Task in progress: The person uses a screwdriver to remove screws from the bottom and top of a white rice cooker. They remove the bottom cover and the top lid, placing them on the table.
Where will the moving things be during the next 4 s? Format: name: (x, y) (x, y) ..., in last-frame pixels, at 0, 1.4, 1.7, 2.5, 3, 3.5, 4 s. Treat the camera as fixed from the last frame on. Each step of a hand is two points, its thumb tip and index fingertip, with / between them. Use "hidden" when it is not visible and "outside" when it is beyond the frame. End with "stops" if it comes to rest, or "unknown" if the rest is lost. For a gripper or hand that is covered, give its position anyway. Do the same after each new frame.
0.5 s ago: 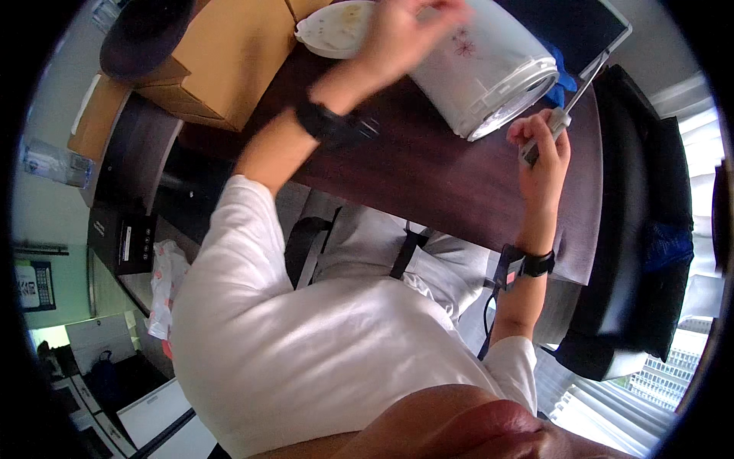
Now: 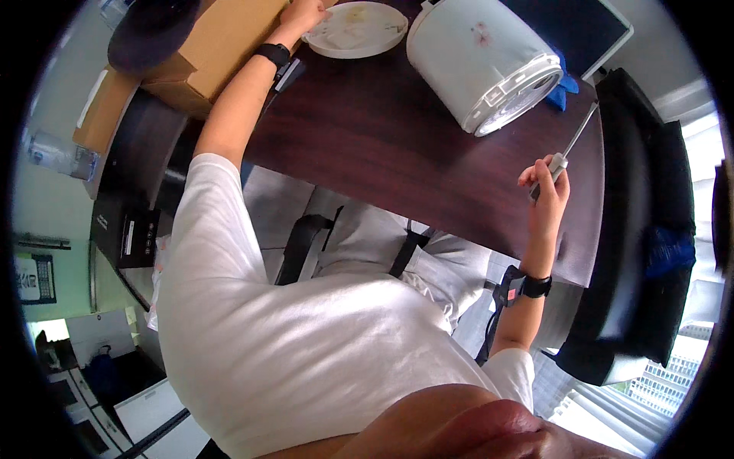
gray-handled screwdriver: (563, 157) (553, 134) (555, 132) (563, 135) (557, 144) (554, 138) (545, 148)
white rice cooker: (484, 60) (501, 65) stops
left hand: (327, 14)/(317, 18) (531, 53)/(545, 39) (534, 64)/(540, 36) stops
right hand: (541, 159)/(541, 161) (547, 137)/(550, 138) (546, 137)/(552, 137) (550, 140)/(560, 143) (545, 147)/(552, 154) (542, 141)/(548, 152) (540, 149)/(537, 164)

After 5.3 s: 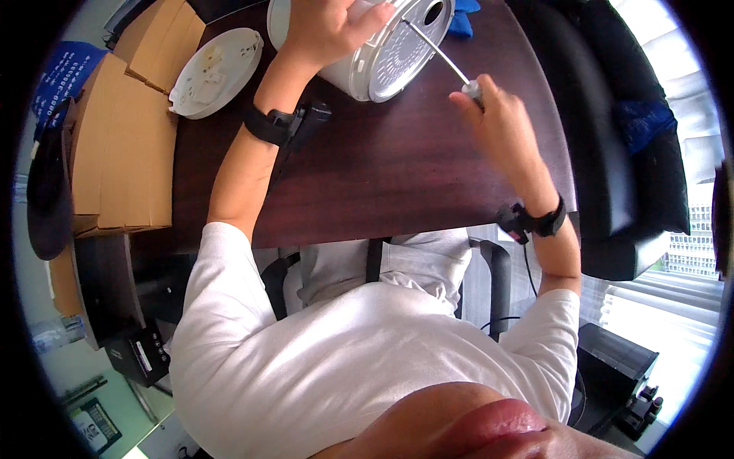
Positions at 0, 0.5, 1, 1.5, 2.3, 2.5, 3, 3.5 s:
gray-handled screwdriver: (468, 83) (509, 34) (434, 120) (432, 119) (430, 118) (436, 117) (482, 45) (484, 25)
left hand: (391, 8)/outside (393, 12)/outside (396, 11)/outside (396, 13)/outside (392, 11)/outside (391, 12)/outside (382, 10)/outside (378, 36)/outside
right hand: (452, 93)/(479, 96) (506, 49)/(515, 26) (455, 108)/(430, 153) (452, 105)/(429, 152) (446, 107)/(423, 151) (451, 104)/(426, 148) (475, 59)/(488, 39) (472, 27)/(461, 27)

